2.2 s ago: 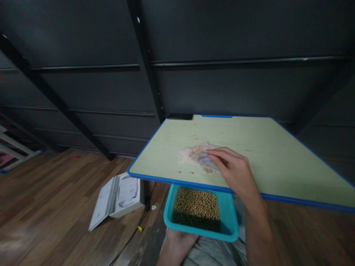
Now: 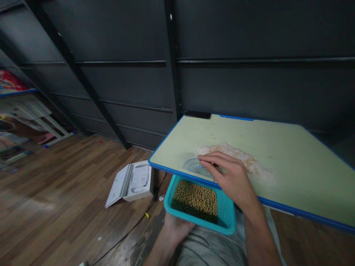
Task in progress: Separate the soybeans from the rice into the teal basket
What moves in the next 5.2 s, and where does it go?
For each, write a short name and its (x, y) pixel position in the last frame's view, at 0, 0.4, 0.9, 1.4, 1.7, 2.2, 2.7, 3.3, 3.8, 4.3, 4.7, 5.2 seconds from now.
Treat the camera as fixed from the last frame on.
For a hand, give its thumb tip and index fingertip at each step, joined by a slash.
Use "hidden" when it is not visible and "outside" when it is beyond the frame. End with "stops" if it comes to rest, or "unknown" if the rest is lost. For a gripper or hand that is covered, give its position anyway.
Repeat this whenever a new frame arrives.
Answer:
teal plastic basket: (200, 204) (207, 209) (211, 211) (213, 213) (213, 213) (213, 213) (213, 213) (213, 214) (217, 213) stops
clear plastic protractor: (197, 167) (209, 167) (208, 169) (207, 169) (208, 169) (207, 170) (206, 170) (218, 161) (218, 163) (215, 167) (215, 170) (217, 171)
left hand: (184, 192)/(194, 186) (189, 197)/(199, 192) (194, 197)/(202, 193) (196, 197)/(204, 188) (196, 197)/(204, 189) (195, 197)/(204, 191) (194, 197)/(203, 195) (195, 199)/(200, 199) (201, 208)/(205, 197) (202, 205)/(207, 195) (202, 207)/(205, 196) (200, 202)/(206, 194)
right hand: (206, 164)/(198, 160) (216, 163)/(209, 161) (214, 165)/(207, 164) (214, 166)/(206, 164) (214, 165)/(206, 164) (213, 166)/(206, 165) (214, 166)/(208, 163) (226, 158)/(220, 156) (224, 160)/(218, 157) (222, 163)/(214, 161) (222, 165)/(214, 163) (224, 167)/(216, 166)

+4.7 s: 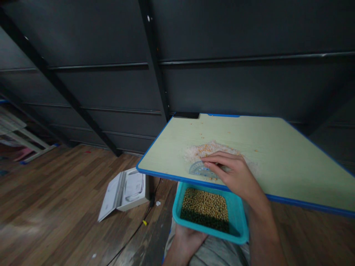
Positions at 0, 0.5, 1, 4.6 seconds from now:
teal plastic basket: (210, 211) (210, 211) (210, 211) (218, 211)
clear plastic protractor: (202, 170) (203, 171) (205, 168) (223, 139)
left hand: (196, 208)/(199, 196) (193, 203)/(199, 194) (194, 204)/(199, 194) (214, 226)/(208, 210)
right hand: (208, 164)/(201, 164) (210, 166)/(203, 166) (211, 162)/(203, 161) (222, 135)/(218, 133)

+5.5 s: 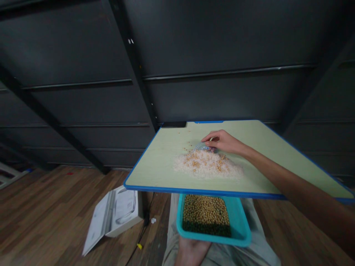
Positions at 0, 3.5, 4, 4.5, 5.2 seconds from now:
clear plastic protractor: (204, 147) (202, 181) (201, 171) (228, 168) (227, 175)
right hand: (205, 144)/(202, 144) (202, 178)/(194, 175) (203, 167)/(195, 166) (235, 164)/(228, 161) (231, 171)/(224, 169)

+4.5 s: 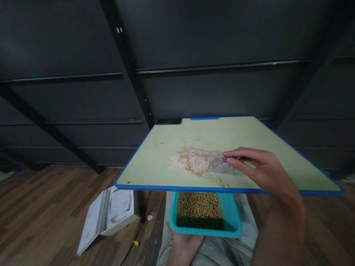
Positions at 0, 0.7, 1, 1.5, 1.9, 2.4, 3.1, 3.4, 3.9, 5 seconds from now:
clear plastic protractor: (222, 166) (221, 172) (222, 177) (215, 178) (199, 174) (202, 166) (196, 174) (195, 177) (195, 181) (217, 150)
left hand: (201, 220)/(194, 205) (194, 214)/(192, 201) (190, 210)/(193, 204) (189, 205)/(196, 202) (189, 204)/(194, 197) (189, 206)/(195, 198) (190, 206)/(196, 198) (192, 209)/(196, 199) (191, 207)/(194, 199) (193, 210)/(195, 203)
right hand: (229, 161)/(222, 158) (225, 169)/(219, 166) (227, 173)/(220, 170) (221, 175)/(214, 172) (203, 170)/(196, 168) (209, 163)/(201, 161) (202, 171)/(193, 168) (201, 174)/(193, 172) (200, 177)/(192, 174) (226, 151)/(225, 145)

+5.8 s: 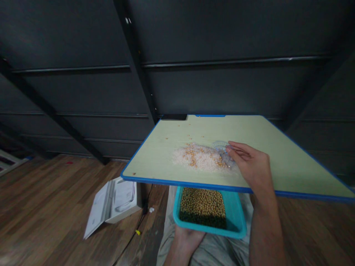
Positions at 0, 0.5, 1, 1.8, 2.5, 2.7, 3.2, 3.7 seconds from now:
clear plastic protractor: (223, 149) (215, 152) (215, 157) (205, 169) (204, 176) (204, 176) (208, 162) (207, 164)
left hand: (198, 209)/(194, 198) (192, 202)/(198, 197) (191, 200)/(198, 195) unknown
right hand: (229, 150)/(228, 144) (221, 152)/(220, 145) (223, 155)/(218, 149) (211, 166)/(204, 163) (209, 171)/(202, 168) (209, 172)/(202, 168) (214, 159)/(207, 155) (214, 161)/(207, 158)

